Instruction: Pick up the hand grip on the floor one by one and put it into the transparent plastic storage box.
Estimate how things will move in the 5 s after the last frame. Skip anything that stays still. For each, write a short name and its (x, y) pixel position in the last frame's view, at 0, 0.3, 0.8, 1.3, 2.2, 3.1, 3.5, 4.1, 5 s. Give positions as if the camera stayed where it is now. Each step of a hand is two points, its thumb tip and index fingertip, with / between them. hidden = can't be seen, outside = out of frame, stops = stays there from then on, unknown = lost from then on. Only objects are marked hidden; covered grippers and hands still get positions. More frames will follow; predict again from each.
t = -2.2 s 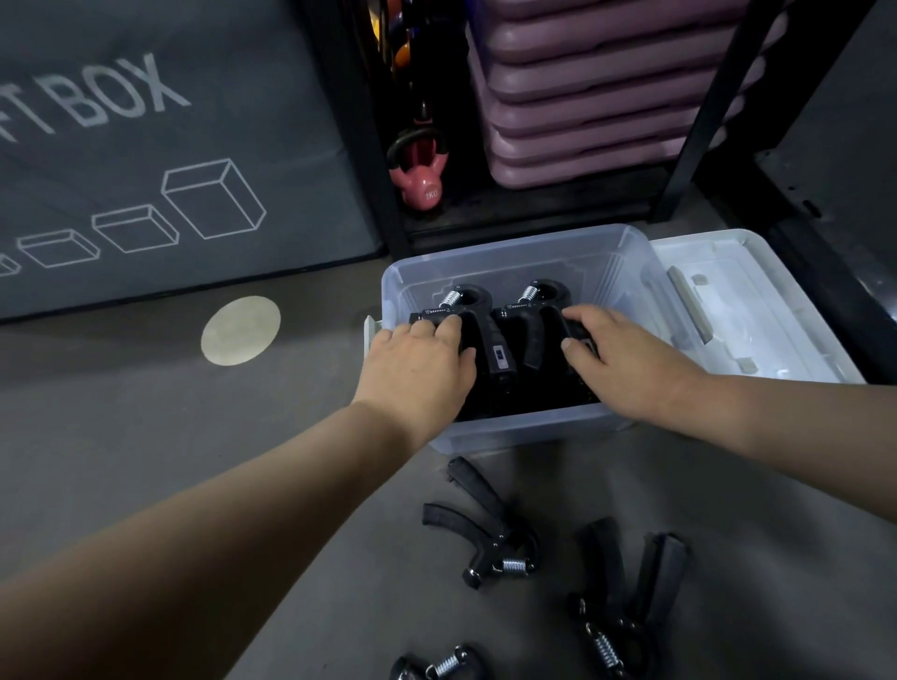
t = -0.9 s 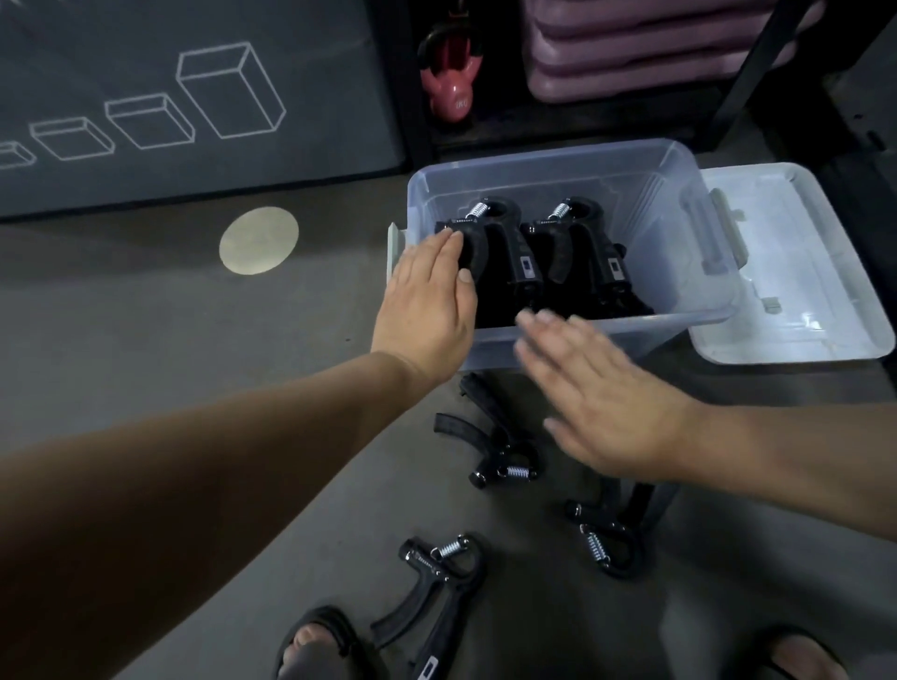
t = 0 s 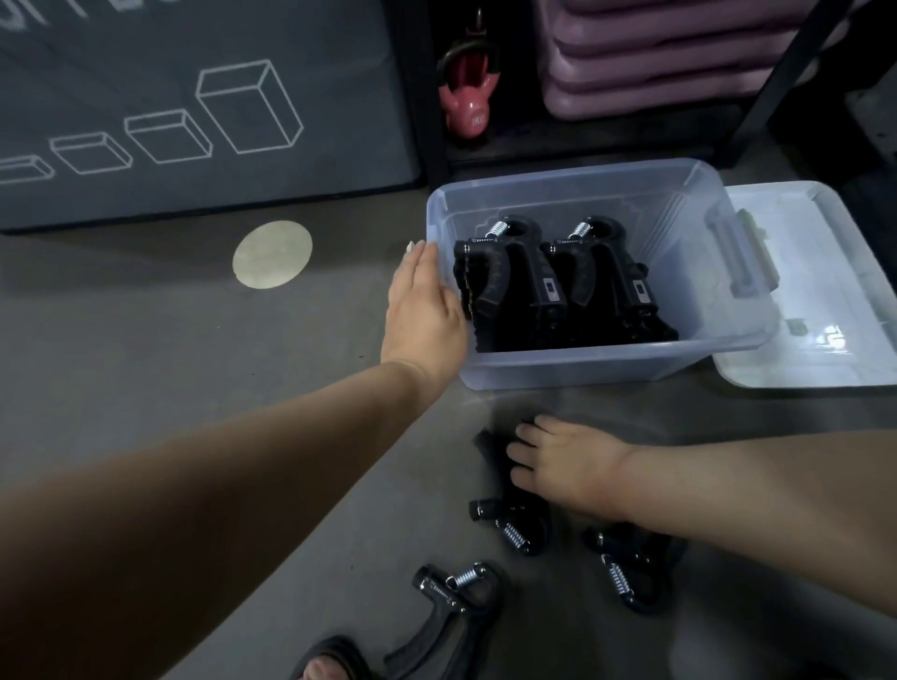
black hand grip: (513, 499) (530, 508) (529, 434) (534, 463) (609, 249) (601, 252) (602, 251) (609, 247) (609, 247)
black hand grip: (634, 558) (634, 558) (634, 558) (634, 558) (634, 558) (634, 558) (634, 558) (634, 558) (652, 548)
left hand: (433, 285)/(424, 242) (430, 291)/(422, 245) (432, 290)/(422, 245) (433, 291)/(423, 246) (432, 290)/(422, 245) (430, 288)/(421, 245) (433, 289)/(422, 243) (541, 286)/(539, 249) (534, 286)/(533, 262)
right hand: (559, 486)/(527, 468) (588, 495)/(572, 487) (551, 432)/(536, 414) (556, 476)/(547, 476) (628, 269)/(631, 241) (613, 275)/(616, 254) (639, 259)/(647, 236) (661, 383)/(674, 303) (700, 519)/(648, 486)

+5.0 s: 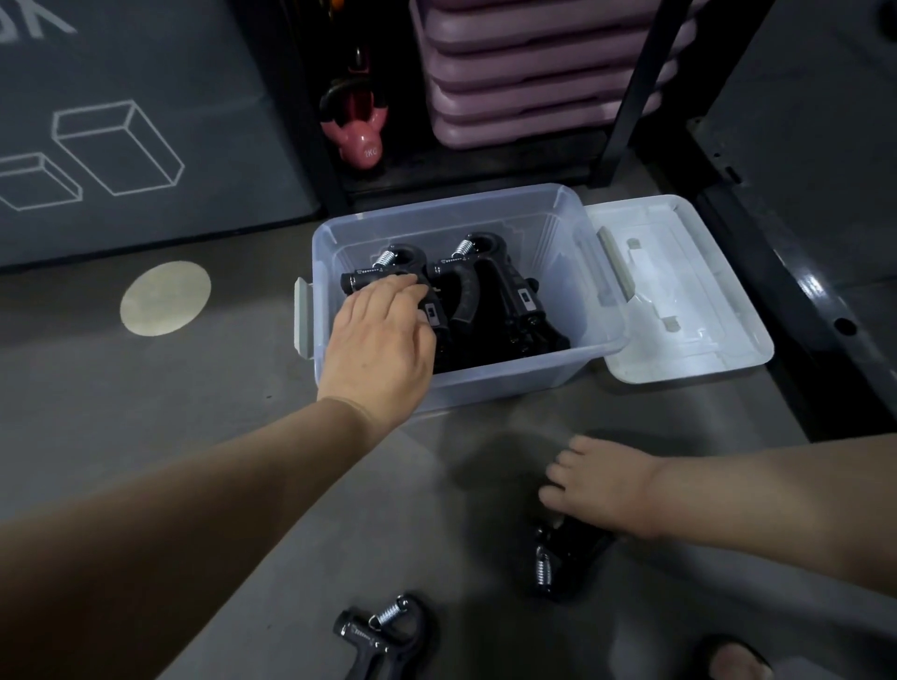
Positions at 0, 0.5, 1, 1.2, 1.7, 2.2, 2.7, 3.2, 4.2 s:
black hand grip: (566, 550) (543, 482) (589, 249) (575, 250) (549, 273) (544, 286) (541, 287) (540, 298) (542, 294)
right hand: (603, 514)/(556, 490) (564, 497)/(559, 473) (603, 286)/(602, 276) (590, 282)/(586, 269) (562, 281)/(546, 288) (546, 297)/(539, 303) (559, 304)/(558, 302) (566, 329)/(553, 306) (563, 320)/(569, 309)

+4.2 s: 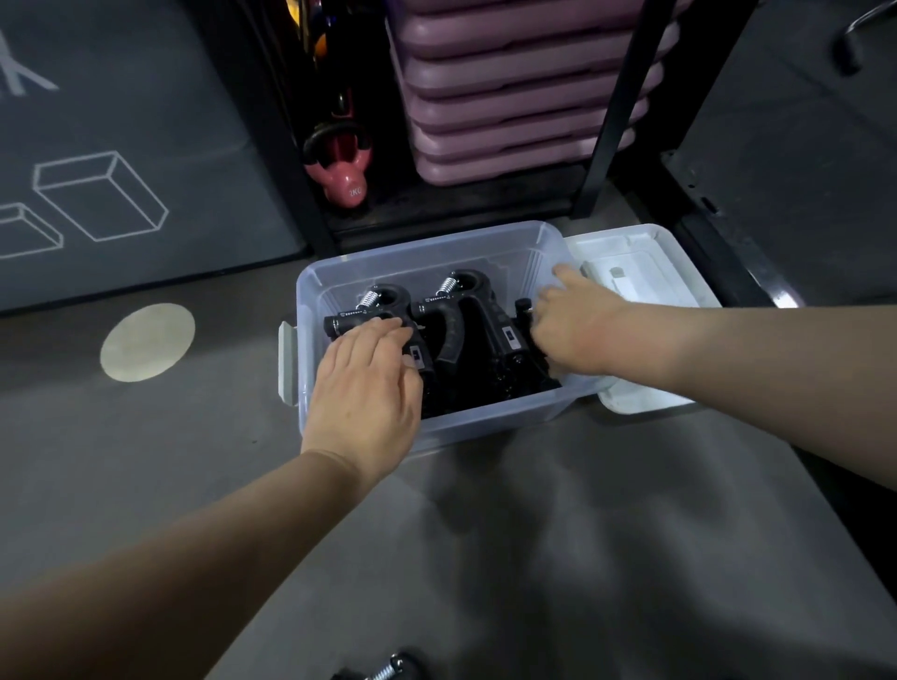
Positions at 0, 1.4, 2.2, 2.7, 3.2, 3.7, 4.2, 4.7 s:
right hand: (552, 355)/(557, 342) (546, 327)/(525, 323) (532, 356)/(528, 344) (537, 365)/(522, 340) (537, 369)/(514, 341) (563, 334)/(560, 350) (554, 347)/(555, 339) (549, 311)/(523, 301)

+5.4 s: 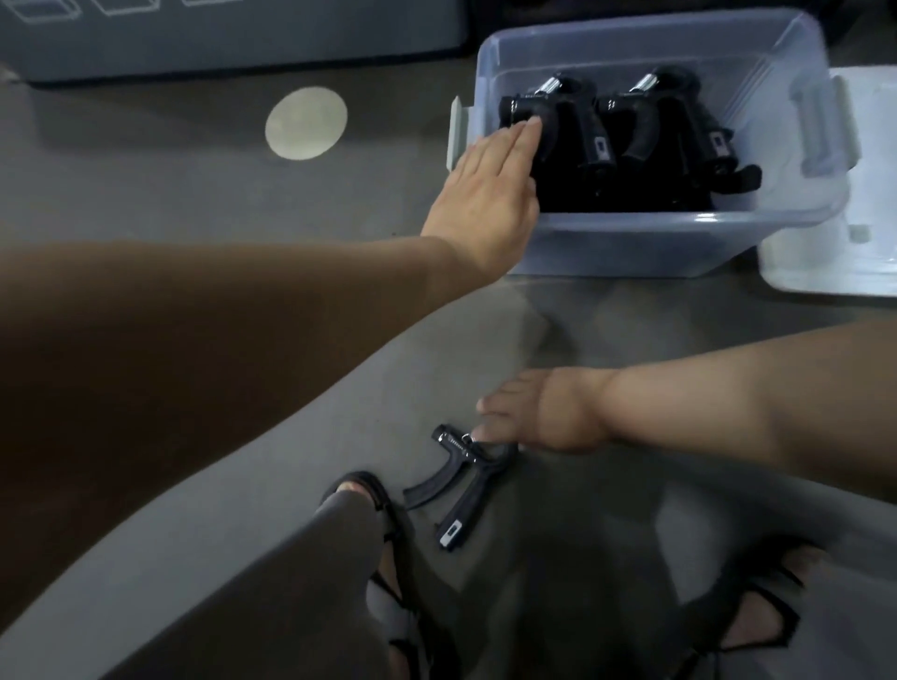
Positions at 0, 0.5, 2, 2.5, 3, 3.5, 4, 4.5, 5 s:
black hand grip: (465, 474) (484, 458) (771, 103) (736, 115) (704, 148) (709, 141) (721, 148) stops
left hand: (520, 181)/(522, 124) (517, 186)/(517, 130) (588, 142)/(583, 116) stops
right hand: (517, 440)/(473, 428) (535, 442)/(521, 446) outside/(755, 71) (752, 85)/(778, 61) (728, 159)/(716, 166) (732, 139)/(717, 146) (816, 72)/(767, 89) (768, 180)/(751, 172) outside

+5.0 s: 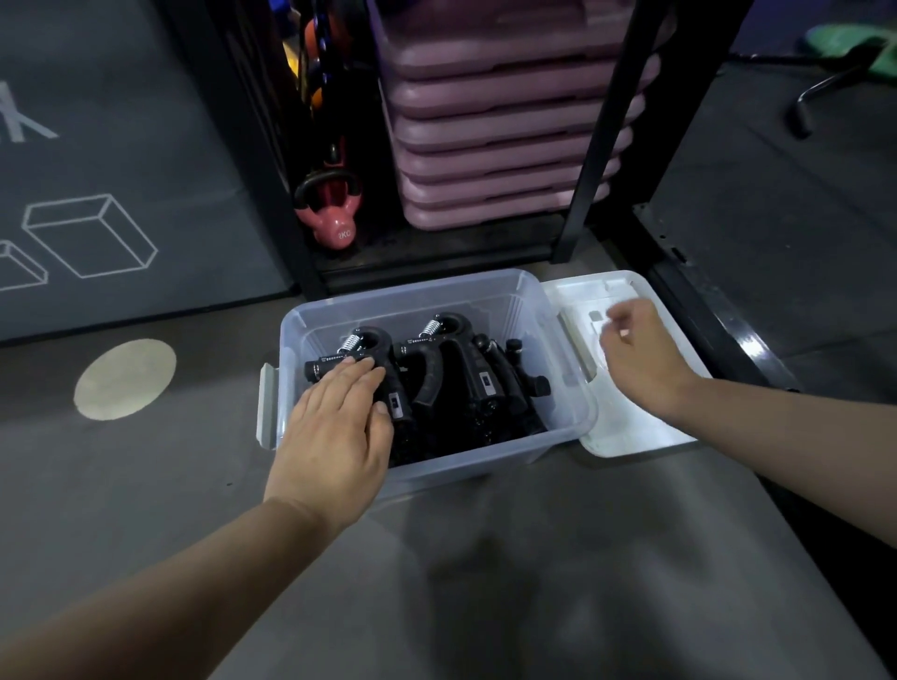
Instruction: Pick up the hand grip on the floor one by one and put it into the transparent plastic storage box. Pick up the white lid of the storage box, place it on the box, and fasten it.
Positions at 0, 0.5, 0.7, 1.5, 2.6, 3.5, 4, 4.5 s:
white storage box lid: (617, 376) (633, 349) (639, 355) (670, 318) (407, 212) (337, 381) stops
left hand: (379, 405)/(379, 370) (373, 400)/(373, 371) (374, 401)/(374, 372) (376, 405)/(374, 377) (269, 371)/(289, 346) (288, 390)/(268, 365) (290, 389)/(280, 389) (290, 386)/(281, 385)
right hand: (609, 325)/(606, 314) (576, 441)/(574, 436) (605, 443)/(611, 425) (656, 386)/(653, 372) (659, 55)/(623, 101) (533, 311)/(533, 310) (534, 315)/(549, 300) (534, 315)/(554, 297)

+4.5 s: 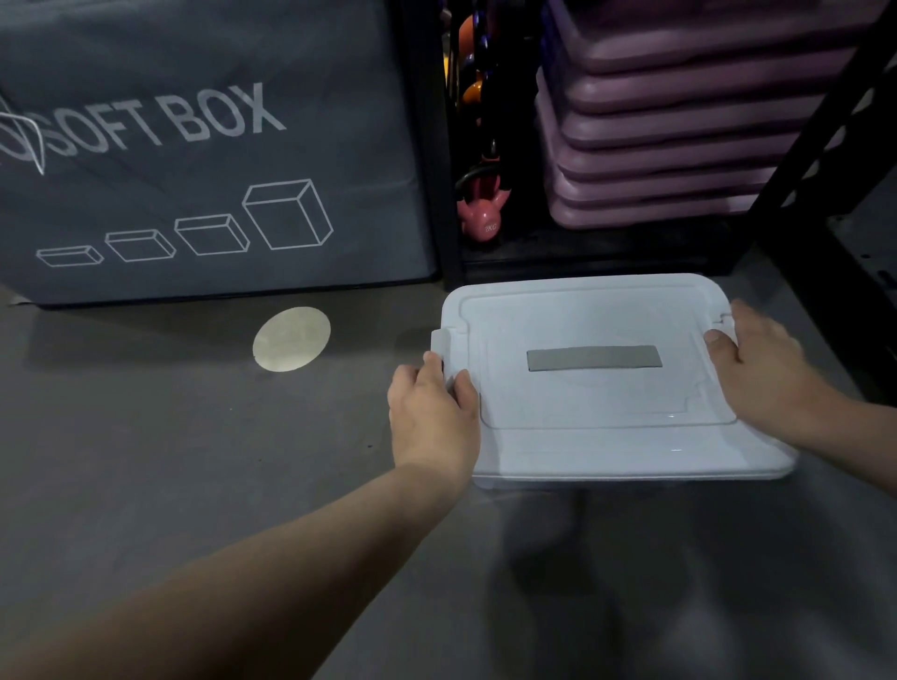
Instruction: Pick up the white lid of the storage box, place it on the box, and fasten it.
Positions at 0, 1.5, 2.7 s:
white storage box lid: (600, 376) (583, 374) (578, 375)
left hand: (456, 367)/(441, 365) (645, 383)/(631, 331) (693, 397)/(677, 340)
right hand: (711, 329)/(731, 312) (703, 353)/(756, 319) (707, 352)/(728, 360)

